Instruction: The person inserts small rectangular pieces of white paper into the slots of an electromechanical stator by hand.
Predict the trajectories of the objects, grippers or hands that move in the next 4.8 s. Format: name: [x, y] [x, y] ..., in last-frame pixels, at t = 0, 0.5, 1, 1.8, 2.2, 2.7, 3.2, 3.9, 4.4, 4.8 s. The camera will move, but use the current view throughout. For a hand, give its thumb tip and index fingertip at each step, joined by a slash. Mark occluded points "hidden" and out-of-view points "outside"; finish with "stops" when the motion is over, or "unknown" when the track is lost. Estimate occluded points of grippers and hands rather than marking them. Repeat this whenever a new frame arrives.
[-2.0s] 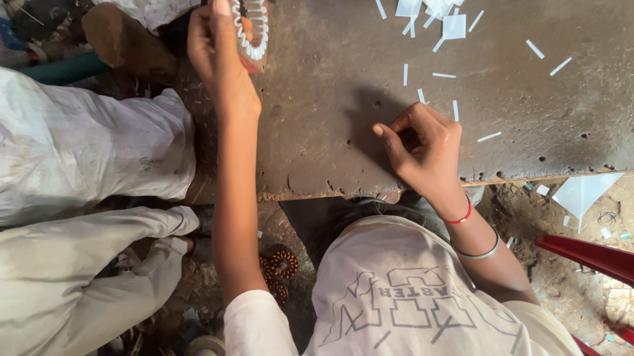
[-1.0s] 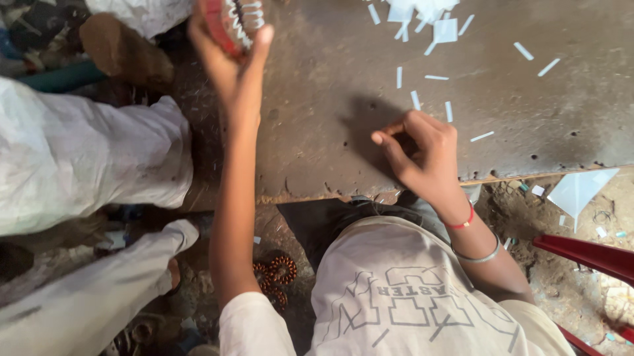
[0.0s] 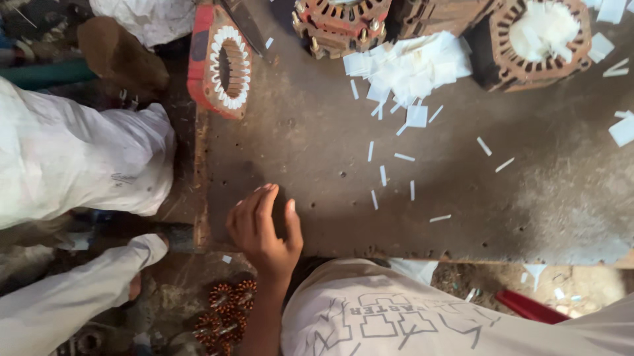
red stator with protruding bolts: hidden hidden [523, 96] [342, 129] [340, 131] [340, 131] [340, 131] [340, 131] [340, 131] [351, 131]
small white paper piece: [417, 116] [417, 116] [417, 116] [417, 116] [397, 120] [402, 128] [377, 184] [360, 193] [356, 169] [352, 151]
left hand: [288, 202]/[272, 189] [278, 212]/[270, 199] [288, 186]/[283, 174] [343, 152]/[325, 115] [285, 202]/[252, 179] [332, 212]/[330, 206] [375, 194]/[375, 177] [361, 202]/[352, 194] [294, 194]/[285, 151] [341, 191]/[318, 125]
right hand: [566, 107]/[582, 99] [576, 105]/[592, 94] outside/[590, 71] [422, 100]/[410, 80] [414, 111]/[408, 89] [410, 125]/[416, 116] [394, 185]/[394, 173] [372, 204]/[372, 190] [365, 146]/[369, 146] [358, 148]/[382, 146]

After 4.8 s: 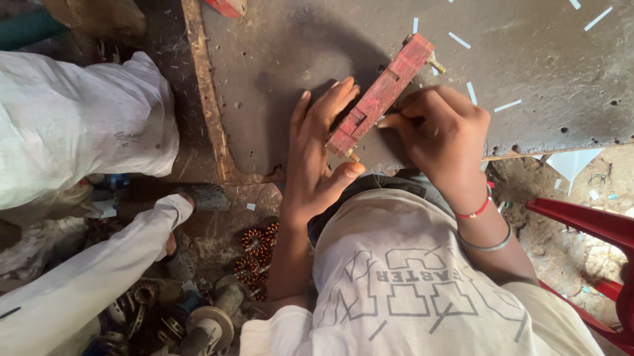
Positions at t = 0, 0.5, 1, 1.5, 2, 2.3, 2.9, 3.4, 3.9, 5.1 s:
small white paper piece: hidden hidden [446, 66] [410, 170] [398, 177] [409, 179] [376, 127] hidden hidden hidden
left hand: [360, 166]/[336, 87] [381, 150]/[338, 84] [341, 168]/[297, 122] [366, 192]/[361, 183] [385, 181]/[386, 172] [406, 207]/[405, 190] [323, 189]/[317, 159] [362, 163]/[339, 93] [378, 152]/[336, 90] [365, 136]/[332, 111]
right hand: [379, 117]/[408, 116] [465, 53]/[459, 46] [435, 120]/[443, 101] [414, 176]/[428, 172] [407, 175]/[407, 165] [424, 175]/[420, 168] [387, 134]/[392, 125] [369, 135]/[384, 124] [376, 115]/[407, 119] [458, 59]/[452, 26]

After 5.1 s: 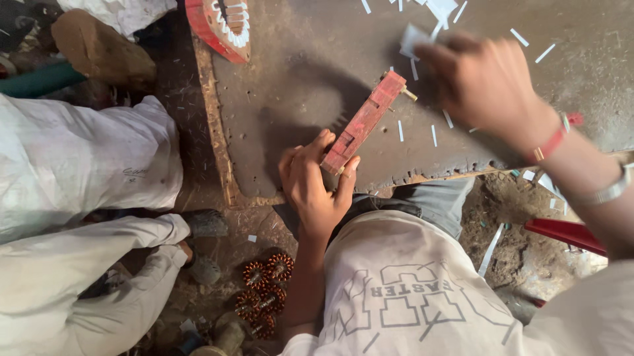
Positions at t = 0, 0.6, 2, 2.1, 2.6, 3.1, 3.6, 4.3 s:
small white paper piece: [415, 42] hidden [373, 129] [374, 130] [377, 134] hidden hidden hidden
small white paper piece: hidden hidden hidden hidden hidden hidden [444, 87] [436, 98]
left hand: [356, 155]/[325, 134] [322, 205]/[318, 196] [301, 182]/[306, 114] [302, 173]/[319, 102] [320, 173]/[341, 98] [321, 173]/[340, 99] [316, 173]/[322, 108] [302, 185]/[302, 163]
right hand: [436, 85]/[428, 58] [407, 189]/[410, 165] [384, 132]/[385, 129] [386, 133]/[384, 130] [377, 135]/[402, 129] [456, 76]/[455, 75] [471, 83]/[462, 65] [445, 102]/[458, 96]

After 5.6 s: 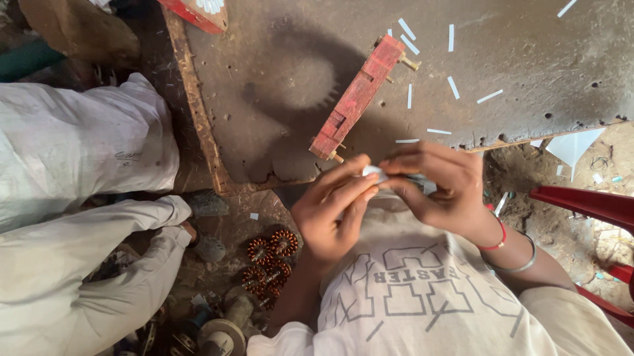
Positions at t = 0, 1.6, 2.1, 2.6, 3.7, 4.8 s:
small white paper piece: hidden hidden hidden outside [388, 192] [351, 136]
left hand: [368, 192]/[363, 179] [280, 136]/[336, 70] [281, 141]/[331, 75] [270, 151]/[287, 110] [389, 202]/[382, 188] [336, 171]/[318, 113]
right hand: [385, 180]/[388, 165] [376, 95]/[410, 102] unknown

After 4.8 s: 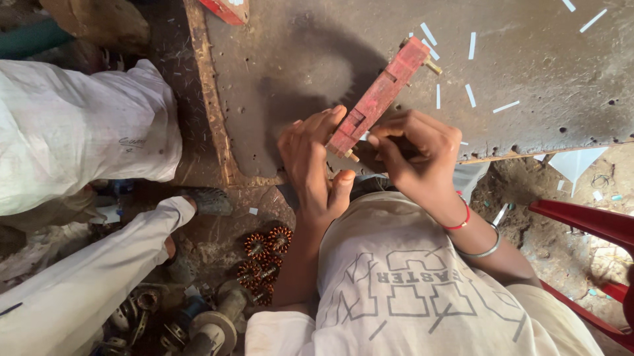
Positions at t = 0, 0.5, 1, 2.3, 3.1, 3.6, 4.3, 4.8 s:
small white paper piece: hidden hidden hidden [475, 30] [457, 127] [412, 176] [412, 148] [376, 134]
left hand: [350, 169]/[334, 110] [352, 168]/[334, 108] [370, 132]/[332, 104] [352, 151]/[313, 115] [367, 186]/[368, 171] [405, 176]/[410, 160] [329, 154]/[320, 123] [340, 132]/[347, 93]
right hand: [379, 137]/[382, 135] [369, 138]/[393, 128] [430, 102]/[430, 107] [477, 36]/[485, 19] [466, 133]/[469, 138] [430, 171]/[428, 166] [411, 159]/[428, 144] [399, 136]/[391, 133]

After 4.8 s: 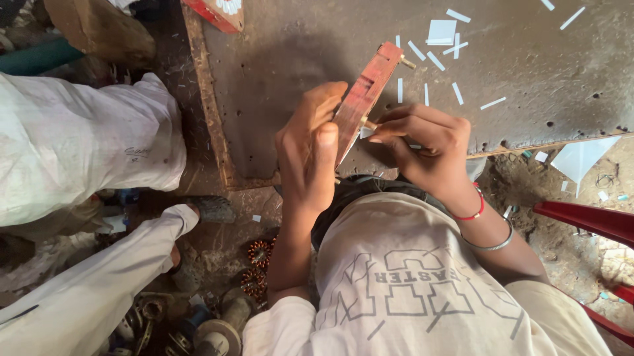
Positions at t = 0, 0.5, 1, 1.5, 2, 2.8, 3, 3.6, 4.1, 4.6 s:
red stator with protruding bolts: [363, 103] [354, 102] [365, 105] [373, 95] [362, 79] [362, 79] [362, 79] [362, 79] [358, 70] [352, 78]
small white paper piece: [442, 33] [442, 33] [442, 33] [436, 98] [425, 152] [415, 157] [415, 157] [376, 148] hidden hidden
left hand: [327, 127]/[335, 92] [310, 129]/[335, 92] [330, 131]/[346, 104] [376, 85]/[365, 110] [334, 96]/[324, 86] [392, 167]/[396, 163] [396, 166]/[401, 162] [371, 172]/[363, 163] [325, 149]/[316, 102] [339, 144]/[318, 96]
right hand: [389, 133]/[380, 130] [369, 134]/[374, 127] [375, 122]/[394, 113] [426, 119]/[427, 94] [422, 166]/[421, 153] [420, 162]/[418, 151] [421, 163]/[418, 154] [381, 161]/[386, 146] [360, 116]/[361, 113] [347, 115]/[375, 116]

